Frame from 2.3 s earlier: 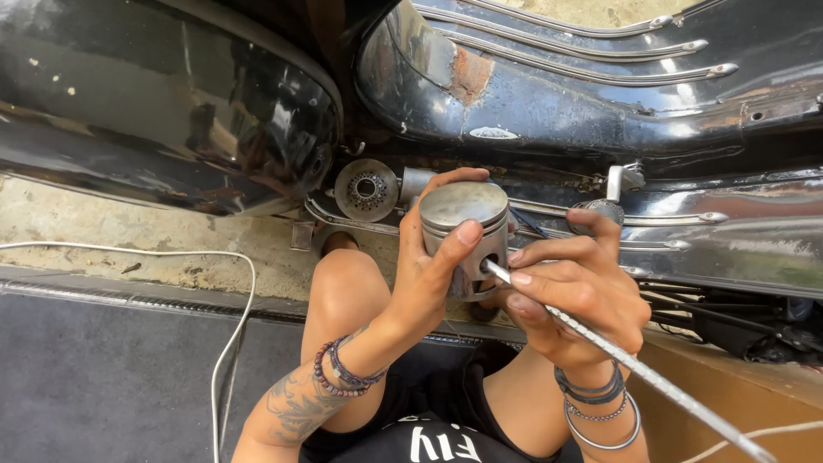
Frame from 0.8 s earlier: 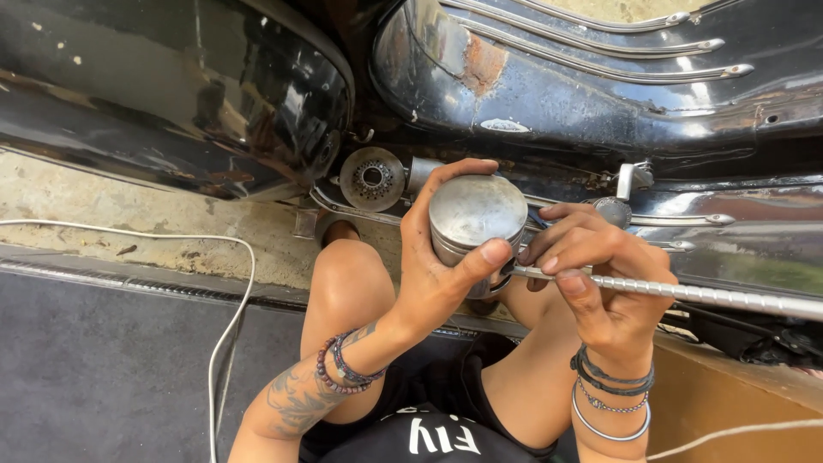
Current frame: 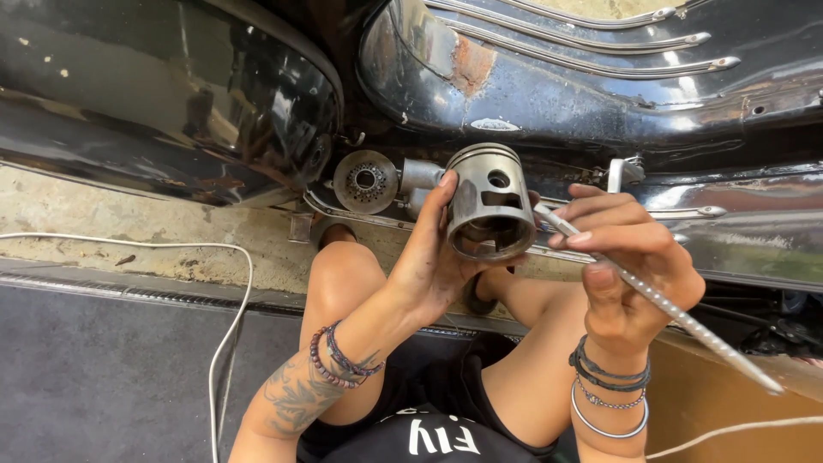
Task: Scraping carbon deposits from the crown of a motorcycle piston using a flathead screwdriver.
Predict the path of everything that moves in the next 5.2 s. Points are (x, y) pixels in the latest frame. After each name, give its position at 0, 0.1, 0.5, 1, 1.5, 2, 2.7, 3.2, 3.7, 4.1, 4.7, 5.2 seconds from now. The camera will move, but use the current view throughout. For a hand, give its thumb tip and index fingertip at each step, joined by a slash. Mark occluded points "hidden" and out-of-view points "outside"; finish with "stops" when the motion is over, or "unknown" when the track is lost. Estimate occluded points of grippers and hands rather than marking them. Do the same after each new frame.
silver metal piston: (490, 202) (491, 201) (494, 224) (498, 245) (495, 252) (492, 251) (492, 253) (493, 254) (493, 254) (496, 255) (495, 257) (514, 255)
flathead screwdriver shaft: (653, 296) (635, 295) (597, 307) (603, 320) (608, 328) (611, 331) (623, 329) (629, 325) (628, 324) (636, 324) (643, 327) (617, 337)
left hand: (452, 176)/(509, 188) (453, 175)/(504, 184) (458, 188)/(504, 194) (468, 197)/(508, 204) (479, 215)/(510, 214) (476, 210)/(504, 212) (476, 213)/(507, 217) (477, 215)/(506, 218) (476, 213)/(504, 218) (481, 216)/(509, 221) (484, 217)/(509, 222) (489, 240)/(515, 212)
right hand: (597, 260)/(583, 241) (593, 259)/(575, 241) (545, 258)/(552, 249) (548, 265)/(544, 261) (554, 267)/(551, 272) (552, 262)/(549, 267) (556, 263)/(555, 277) (564, 262)/(555, 272) (557, 258)/(557, 272) (563, 261)/(560, 269) (562, 267)/(558, 271) (552, 286)/(565, 277)

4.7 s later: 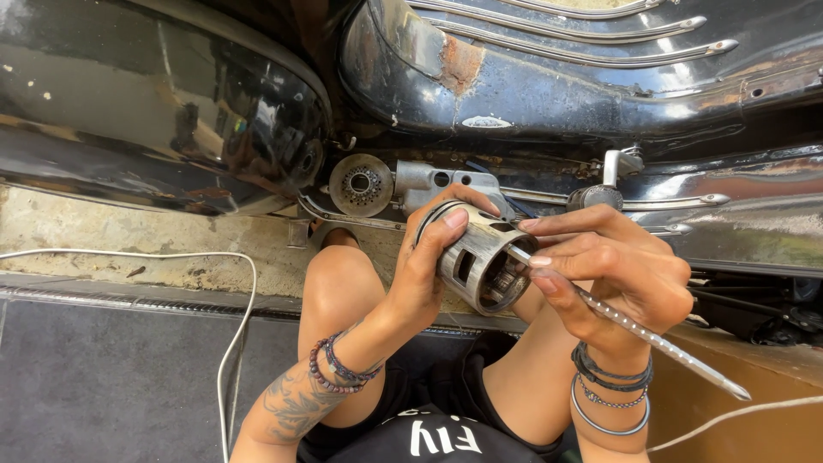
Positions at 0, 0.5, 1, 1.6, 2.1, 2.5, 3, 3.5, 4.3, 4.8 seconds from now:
silver metal piston: (478, 256) (492, 254) (479, 262) (466, 251) (467, 257) (466, 261) (466, 262) (465, 260) (454, 249) (467, 258)
flathead screwdriver shaft: (625, 322) (598, 332) (592, 330) (571, 324) (572, 323) (577, 322) (577, 324) (575, 326) (568, 309) (565, 322)
left hand: (464, 216)/(492, 220) (463, 240)/(495, 209) (446, 207)/(484, 220) (437, 212)/(472, 209) (434, 208)/(468, 214) (430, 211)/(466, 219) (433, 215)/(470, 220) (432, 212)/(467, 218) (418, 197)/(459, 206) (435, 211)/(469, 212)
right hand: (541, 263)/(540, 267) (531, 283)/(546, 274) (523, 275)/(537, 266) (505, 254)/(518, 256) (500, 265)/(522, 272) (500, 267)/(520, 276) (500, 266)/(518, 273) (501, 265)/(513, 271) (508, 253)/(533, 257) (501, 266)/(520, 264)

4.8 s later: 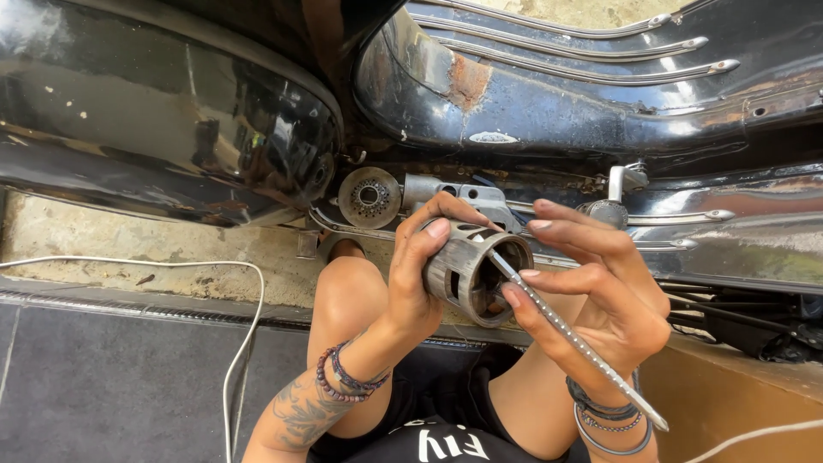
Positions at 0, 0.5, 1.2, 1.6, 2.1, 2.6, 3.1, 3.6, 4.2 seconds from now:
silver metal piston: (477, 273) (475, 275) (477, 279) (474, 276) (476, 285) (479, 286) stops
flathead screwdriver shaft: (574, 337) (579, 344) (580, 345) (580, 345) (574, 339) (586, 355) (594, 360) (600, 364) (608, 363)
left hand: (447, 227)/(478, 228) (450, 232)/(482, 232) (445, 233)/(480, 238) (450, 239)/(479, 235) (450, 238)/(480, 245) (452, 229)/(487, 247) (454, 246)/(486, 251) stops
right hand: (510, 281)/(529, 280) (516, 286)/(537, 295) (515, 284)/(536, 292) (515, 284)/(537, 296) (512, 283)/(534, 288) (510, 299)/(525, 303) (518, 299)/(540, 309) (521, 304)/(542, 309) (526, 305)/(549, 318)

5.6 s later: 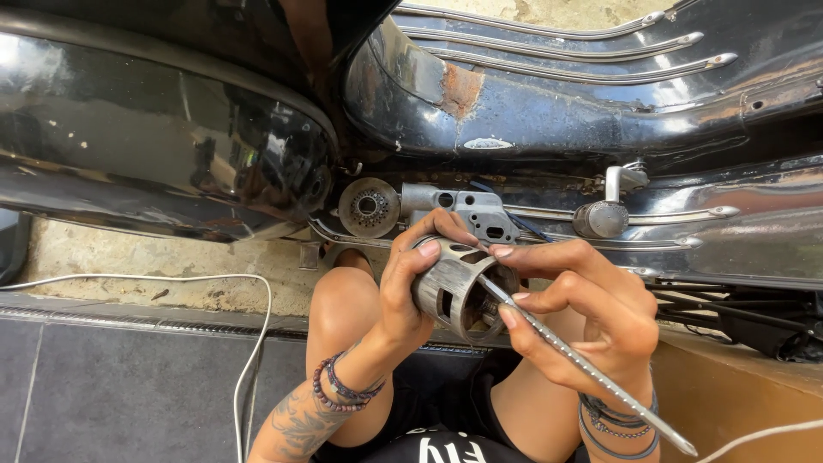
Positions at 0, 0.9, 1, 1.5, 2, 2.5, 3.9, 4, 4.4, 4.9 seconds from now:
silver metal piston: (464, 288) (464, 287) (463, 286) (461, 285) (470, 298) (468, 295) (445, 279) (445, 285) (446, 285) (439, 280)
flathead screwdriver shaft: (585, 365) (587, 365) (580, 361) (580, 362) (604, 366) (598, 363) (533, 358) (533, 353) stops
left hand: (434, 247)/(466, 253) (433, 246)/(465, 252) (433, 246)/(465, 252) (431, 244)/(461, 252) (451, 245)/(480, 262) (449, 244)/(478, 260) (411, 242)/(442, 242) (412, 247)/(450, 244) (412, 248)/(449, 244) (400, 245)/(436, 242)
right hand: (505, 301)/(530, 311) (505, 303)/(529, 312) (500, 299)/(523, 306) (501, 300)/(525, 309) (518, 311)/(538, 320) (513, 301)/(533, 309) (482, 284)/(497, 298) (486, 282)/(501, 296) (484, 281)/(501, 295) (482, 290)/(496, 301)

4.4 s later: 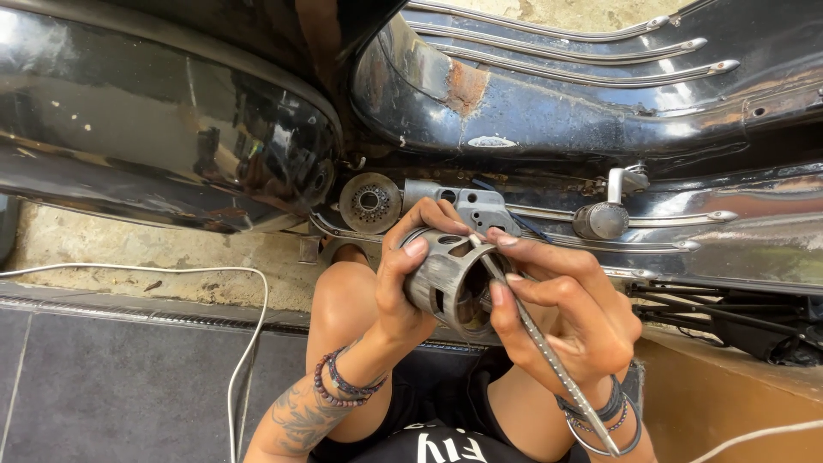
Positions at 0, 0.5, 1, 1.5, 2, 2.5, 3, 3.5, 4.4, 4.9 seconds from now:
flathead screwdriver shaft: (545, 349) (551, 352) (553, 345) (554, 347) (553, 349) (561, 355) (568, 357) (572, 361) (570, 358) (578, 359)
right hand: (496, 280)/(512, 295) (495, 288)/(507, 300) (498, 285)/(509, 295) (498, 292)/(509, 302) (496, 289)/(511, 300) (499, 298)/(516, 309) (505, 295)/(518, 305) (504, 301)/(520, 309) (502, 300)/(519, 302) (503, 303)/(524, 308)

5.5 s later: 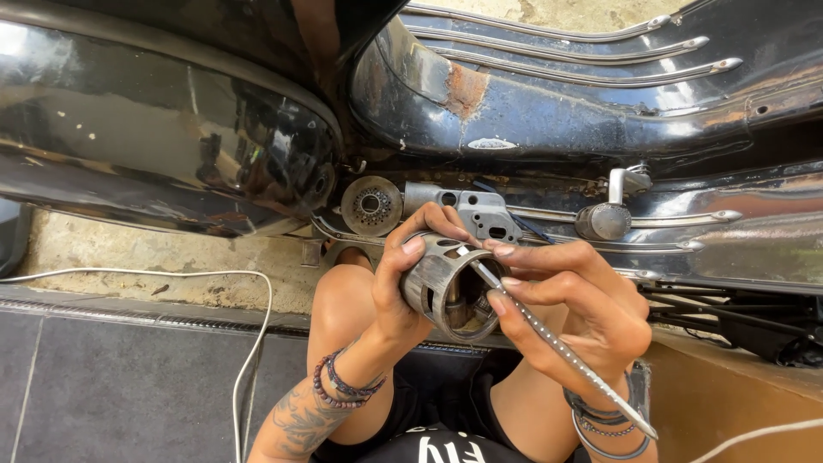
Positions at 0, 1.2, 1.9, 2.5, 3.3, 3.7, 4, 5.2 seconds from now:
flathead screwdriver shaft: (561, 346) (562, 353) (563, 354) (558, 345) (560, 351) (555, 349) (555, 351) (569, 363)
left hand: (422, 243)/(457, 246) (420, 240)/(455, 237) (422, 238)/(453, 240) (423, 237)/(455, 239) (429, 233)/(464, 244) (428, 235)/(461, 248) (426, 235)/(459, 247) (435, 243)/(469, 257)

